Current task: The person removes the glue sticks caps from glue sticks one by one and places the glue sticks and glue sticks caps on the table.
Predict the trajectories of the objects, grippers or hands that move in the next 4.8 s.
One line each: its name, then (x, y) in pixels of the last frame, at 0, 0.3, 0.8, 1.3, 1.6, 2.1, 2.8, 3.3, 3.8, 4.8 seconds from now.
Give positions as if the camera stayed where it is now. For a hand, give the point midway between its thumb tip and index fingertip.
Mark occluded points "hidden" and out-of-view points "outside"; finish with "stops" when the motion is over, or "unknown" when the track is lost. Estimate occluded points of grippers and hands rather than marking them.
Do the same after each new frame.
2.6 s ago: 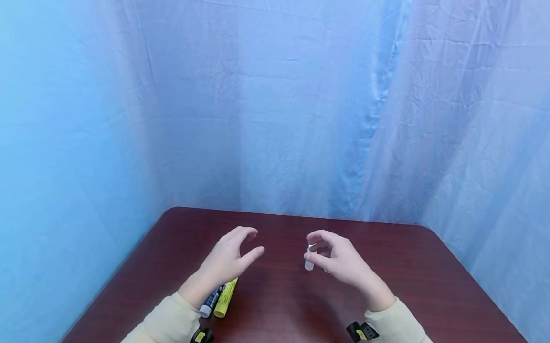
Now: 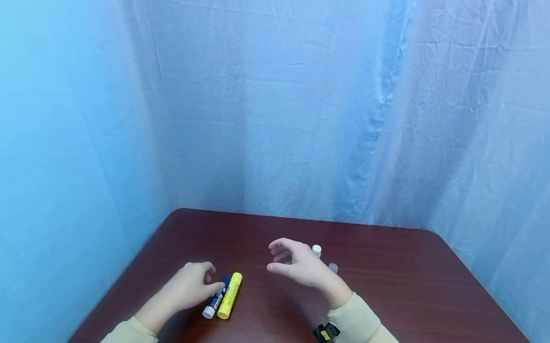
dark blue glue stick body: (214, 302) (214, 302) (214, 302) (214, 301) (210, 302) (208, 299) (207, 296) (207, 296) (209, 284) (224, 265)
dark blue glue stick cap: (226, 280) (226, 280) (226, 280) (225, 280) (219, 281) (223, 284) (223, 284) (223, 283) (223, 274) (243, 257)
left hand: (221, 279) (221, 284) (220, 290) (218, 293) (213, 296) (210, 301) (212, 300) (211, 300) (217, 286) (236, 265)
right hand: (270, 257) (267, 259) (263, 263) (259, 270) (259, 272) (258, 276) (256, 282) (258, 281) (259, 276) (274, 262)

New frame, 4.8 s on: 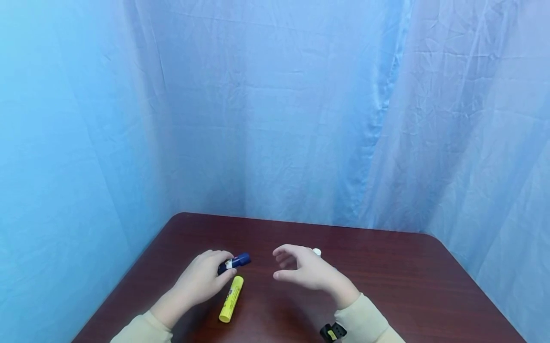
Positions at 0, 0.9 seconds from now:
dark blue glue stick body: (225, 267) (249, 264)
dark blue glue stick cap: (244, 259) (269, 262)
left hand: (237, 267) (259, 266)
right hand: (275, 264) (295, 263)

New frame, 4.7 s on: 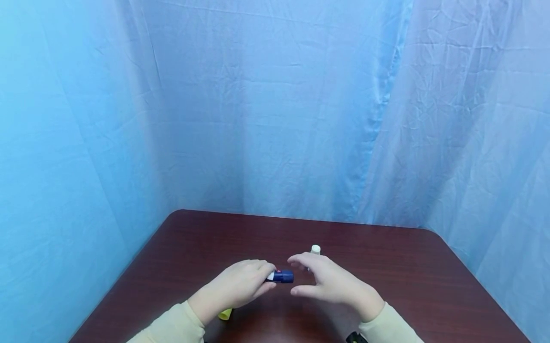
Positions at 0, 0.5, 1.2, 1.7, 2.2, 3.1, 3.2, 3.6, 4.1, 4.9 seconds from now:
dark blue glue stick body: (267, 275) (272, 278) (275, 282) stops
dark blue glue stick cap: (287, 276) (291, 279) (295, 283) stops
left hand: (275, 278) (279, 280) (281, 285) stops
right hand: (290, 275) (287, 282) (289, 289) (292, 294) (293, 293) stops

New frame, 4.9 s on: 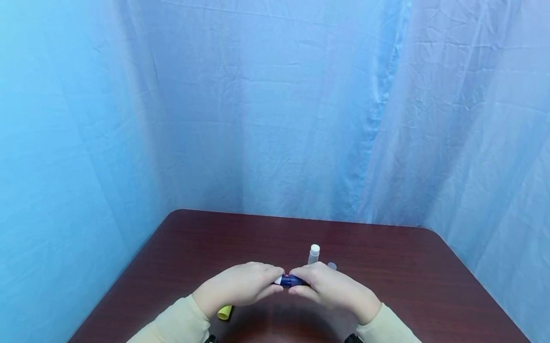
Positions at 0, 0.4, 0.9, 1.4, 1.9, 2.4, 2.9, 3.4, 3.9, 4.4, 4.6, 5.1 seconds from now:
left hand: (281, 287) (282, 285) (281, 286) (281, 285) (280, 285) (282, 283) (285, 283) stops
right hand: (294, 290) (295, 293) (295, 294) (298, 290) (298, 287) (300, 283) (302, 280) (304, 285) (305, 291) (304, 296) (303, 295) (305, 287)

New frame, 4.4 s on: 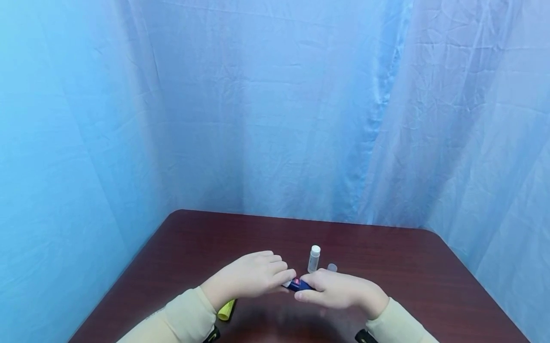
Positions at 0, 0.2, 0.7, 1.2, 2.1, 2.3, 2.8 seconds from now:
right hand: (304, 297) (303, 296) (305, 288) (304, 282) (303, 295) (303, 295) unknown

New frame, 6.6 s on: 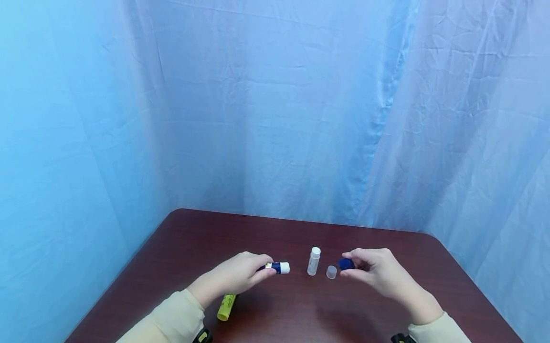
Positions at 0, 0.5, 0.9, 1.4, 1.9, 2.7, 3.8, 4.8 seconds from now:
dark blue glue stick body: (270, 267) (277, 268) (278, 268) (279, 270) (280, 274) (280, 276) (278, 278) (277, 281)
dark blue glue stick cap: (346, 264) (349, 265) (347, 267) (342, 273) (340, 279) (337, 285) stops
left hand: (275, 272) (282, 272) (283, 273) (284, 274) (284, 277) (283, 280) stops
right hand: (343, 267) (346, 268) (345, 270) (340, 276) (338, 281) (338, 288) stops

